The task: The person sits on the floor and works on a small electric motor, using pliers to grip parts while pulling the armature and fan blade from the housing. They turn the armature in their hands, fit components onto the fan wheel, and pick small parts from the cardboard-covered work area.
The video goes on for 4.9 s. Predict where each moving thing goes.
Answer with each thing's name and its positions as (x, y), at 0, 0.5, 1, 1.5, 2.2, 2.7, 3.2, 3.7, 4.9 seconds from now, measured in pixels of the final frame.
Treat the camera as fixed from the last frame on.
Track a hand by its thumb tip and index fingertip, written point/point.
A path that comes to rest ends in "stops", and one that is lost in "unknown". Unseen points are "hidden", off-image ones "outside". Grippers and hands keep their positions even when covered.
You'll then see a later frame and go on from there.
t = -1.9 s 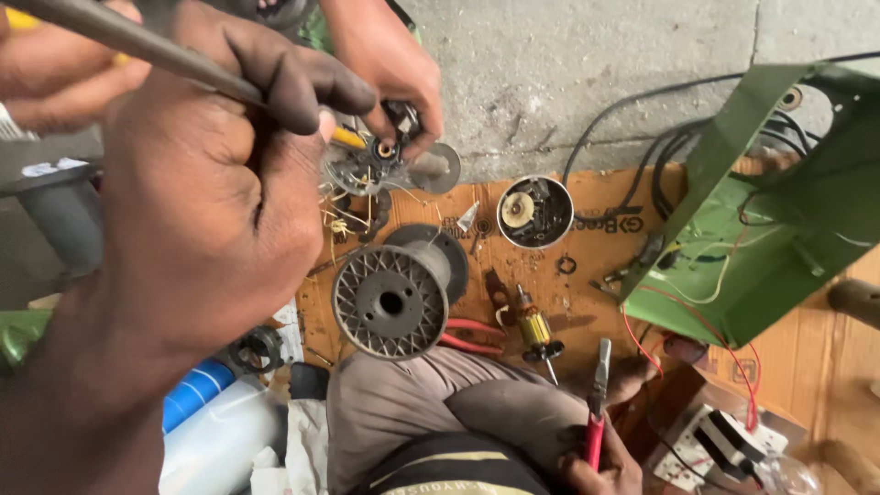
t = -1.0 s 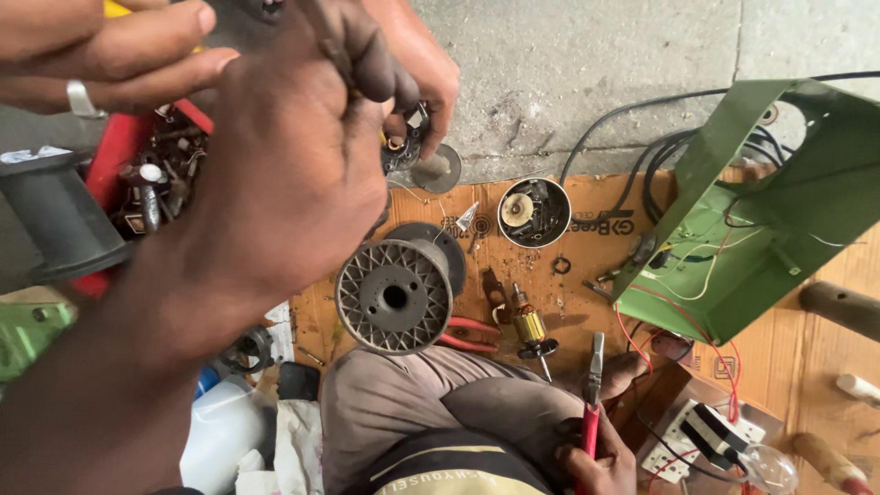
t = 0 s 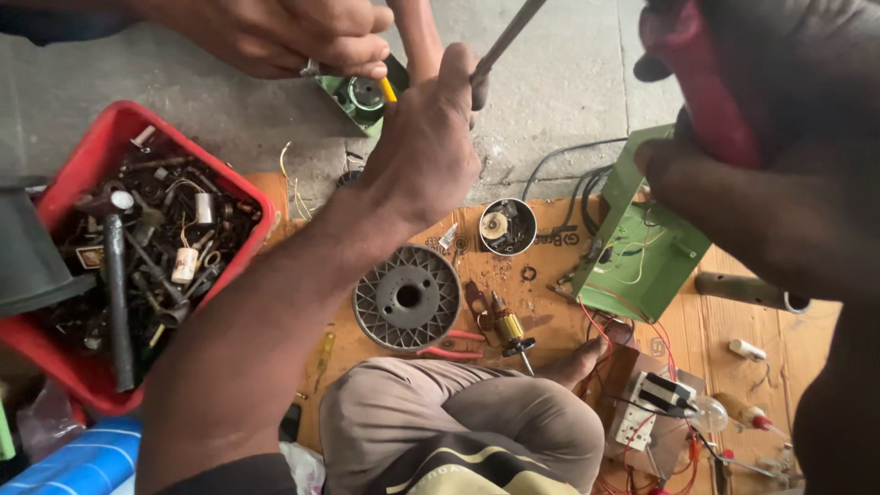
red-handled combination pliers: (694, 62) (692, 120) hidden hidden hidden outside outside (608, 35) (597, 255)
long metal file with yellow handle: (492, 55) (493, 95) (490, 109) (510, 110) (497, 46) (507, 80) (517, 111) hidden (472, 195)
left hand: (481, 85)/(482, 22) (488, 129)/(477, 116) (481, 156)/(474, 131) (515, 147)/(518, 120) (511, 72)/(515, 63) (518, 139)/(534, 84) (505, 138)/(510, 80) (507, 161)/(503, 102) (476, 235)/(461, 218)
right hand: (647, 161)/(660, 60) (662, 199)/(624, 89) (766, 224)/(777, 113) (792, 220)/(828, 114) (812, 161)/(854, 27) (815, 138)/outside (769, 125)/(693, 1) (705, 161)/(610, 52) (682, 321)/(620, 240)

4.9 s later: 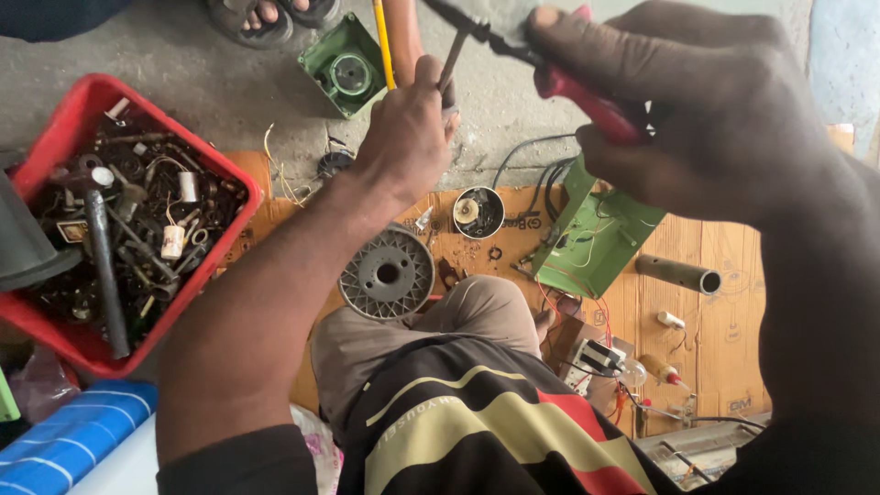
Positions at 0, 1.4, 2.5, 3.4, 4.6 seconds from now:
red-handled combination pliers: (536, 62) (682, 191) (822, 269) (802, 320) (662, 311)
long metal file with yellow handle: (448, 71) (485, 117) (471, 171) (431, 185) (509, 197)
left hand: (451, 113)/(437, 93) (460, 146)/(460, 130) (468, 196)/(480, 151) (444, 202)/(449, 185) (463, 239)/(475, 216)
right hand: (598, 131)/(548, 30) (631, 250)/(650, 125) (755, 334)/(812, 258) (740, 370)/(821, 282) (685, 382)/(691, 325)

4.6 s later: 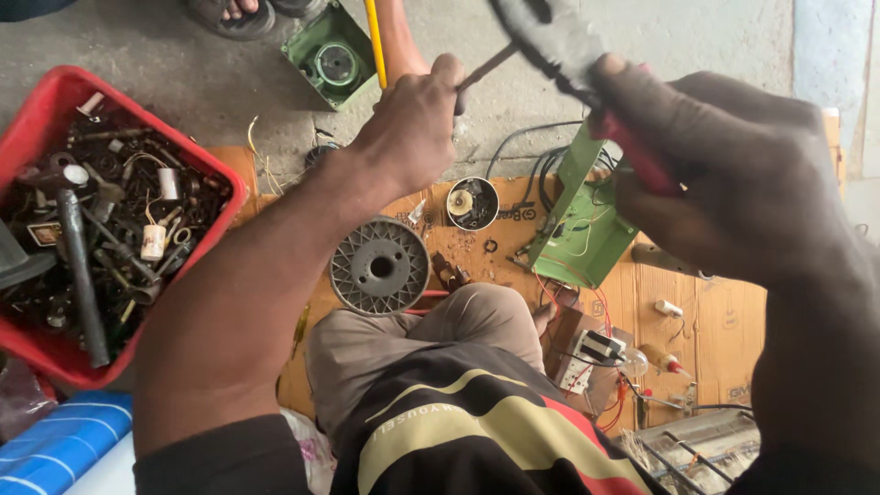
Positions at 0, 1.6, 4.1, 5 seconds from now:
red-handled combination pliers: (598, 94) (795, 201) (574, 280) (611, 117)
long metal file with yellow handle: (476, 76) (388, 57) (415, 89) (486, 83)
left hand: (436, 124)/(445, 96) (396, 52)/(405, 92) (405, 57)/(399, 76) (486, 90)/(484, 83)
right hand: (629, 181)/(617, 79) (731, 235)/(748, 224) (572, 330)/(576, 268) (637, 187)/(635, 96)

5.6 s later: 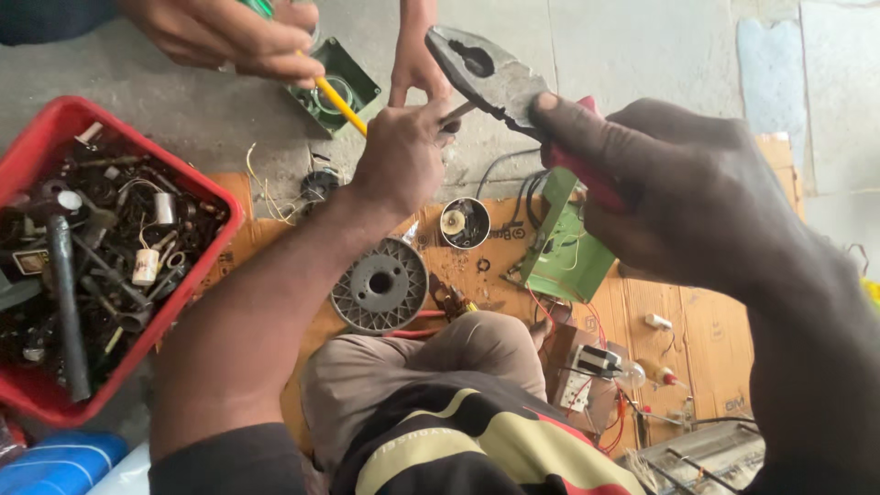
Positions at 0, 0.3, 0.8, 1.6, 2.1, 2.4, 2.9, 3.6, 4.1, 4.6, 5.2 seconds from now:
red-handled combination pliers: (543, 121) (542, 105) (588, 190) (616, 243) (610, 229) (574, 162) (511, 46) (671, 89) (531, 163) (568, 319) (514, 299)
long metal file with yellow handle: (454, 115) (456, 100) (459, 91) (356, 87) (368, 83) (403, 79) (458, 90) (448, 69) (442, 140) (535, 281) (494, 272)
metal motor end bracket: (412, 135) (412, 135) (412, 135) (412, 135) (412, 135) (412, 135) (412, 135) (412, 135) (412, 135) (412, 135) (380, 394)
left hand: (450, 130)/(456, 105) (443, 127)/(453, 109) (442, 114)/(452, 99) (374, 102)/(371, 103) (388, 100)/(384, 101) (413, 112)/(420, 109) (435, 127)/(448, 112) (432, 115)/(440, 100) (495, 153)/(480, 150) (398, 171)/(344, 118) (301, 340)/(300, 308)
right hand: (592, 190)/(543, 103) (595, 179)/(545, 92) (582, 120)/outside (603, 296)/(625, 223) (597, 287)/(615, 211) (589, 231)/(586, 143) (578, 130)/(525, 43) (623, 169)/(636, 117) (507, 211)/(519, 148) (563, 358)/(573, 326) (507, 314)/(518, 300)

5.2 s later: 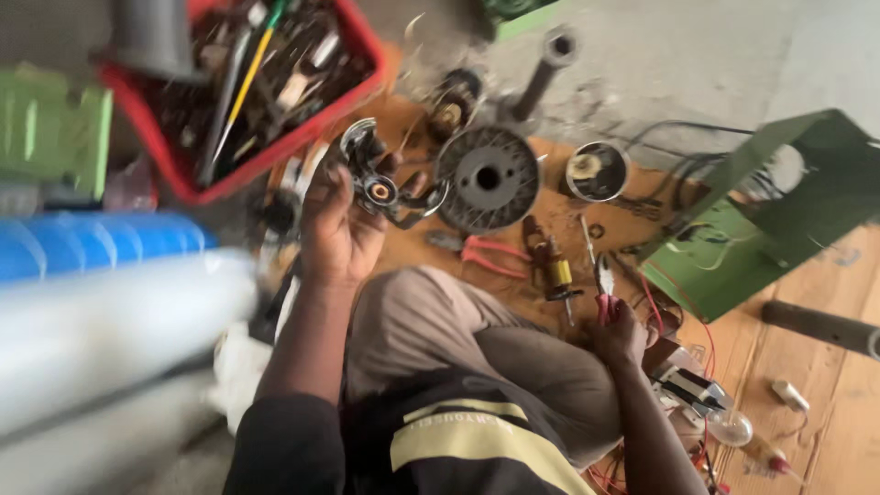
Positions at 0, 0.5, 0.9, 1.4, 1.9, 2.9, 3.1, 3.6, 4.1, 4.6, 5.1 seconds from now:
red-handled combination pliers: (605, 292) (591, 279) (594, 279) (596, 285) (594, 282) (610, 295) stops
metal motor end bracket: (381, 190) (367, 269) (369, 296) (389, 295) (409, 271) (465, 322) (487, 336) (464, 338) (474, 302) (462, 292) (437, 313)
motor armature with fan: (557, 272) (557, 272) (557, 272) (557, 272) (557, 272) (557, 272) (557, 272) (557, 272) (559, 272) (561, 272) (576, 259)
grey lattice plastic spool: (487, 177) (487, 177) (487, 177) (487, 177) (487, 177) (506, 222) (519, 234) (524, 225) (492, 241) stops
left hand: (339, 171)/(355, 142) (329, 204)/(372, 193) (336, 220)/(389, 210) (349, 234)/(393, 215) (380, 217)/(403, 211) (395, 264)/(417, 267) (408, 272)/(432, 274) (380, 284)/(409, 283) (390, 270)/(416, 268) (422, 261)/(440, 263) (413, 265)/(428, 266)
right hand: (586, 310)/(606, 303) (570, 304)/(601, 275) (576, 304)/(603, 280) (579, 293)/(594, 283) (580, 288)/(608, 273) (499, 239)/(501, 245) (513, 253)/(514, 254) (529, 247)/(533, 228) (556, 263)/(549, 278) (551, 274)/(578, 264) (562, 257)/(584, 252)

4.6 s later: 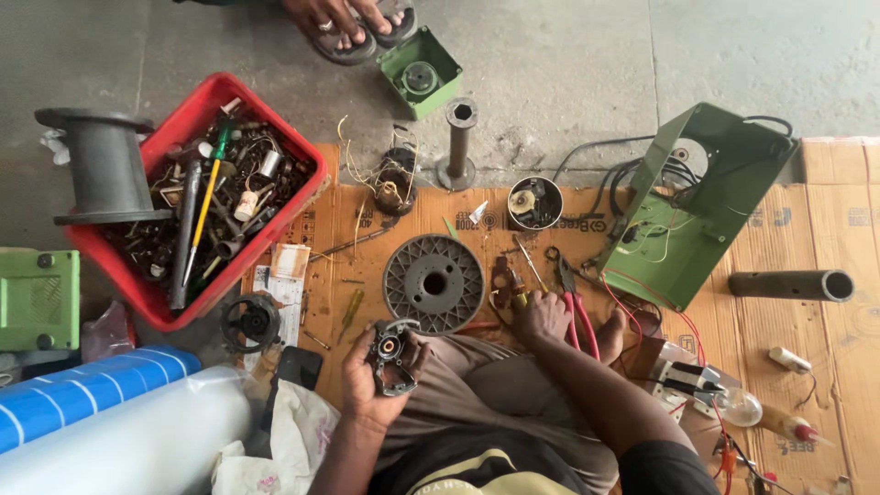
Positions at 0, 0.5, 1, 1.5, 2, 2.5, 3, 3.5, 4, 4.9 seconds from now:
metal motor end bracket: (389, 348) (384, 353) (376, 330) (401, 326) (419, 339) (419, 335) (423, 325) (425, 316) (425, 303) (434, 300)
motor armature with fan: (520, 300) (527, 284) (554, 322) (477, 379) (461, 375) (464, 364) (458, 353) (460, 348) stops
left hand: (369, 328)/(388, 325) (360, 335)/(376, 332) (356, 309)/(370, 303) (380, 301)/(400, 297) (401, 309)/(417, 304) (403, 308)/(414, 306) (410, 297)/(415, 293) (412, 296)/(419, 289) (408, 284)/(417, 275) (421, 282)/(429, 281)
right hand: (510, 305)/(533, 287) (512, 284)/(534, 273) (572, 353)/(556, 300) (494, 436)/(491, 355) (479, 432)/(481, 347) (477, 427)/(501, 343) (472, 410)/(492, 341) (483, 404)/(501, 333) (467, 398)/(495, 324) (465, 408)/(509, 322)

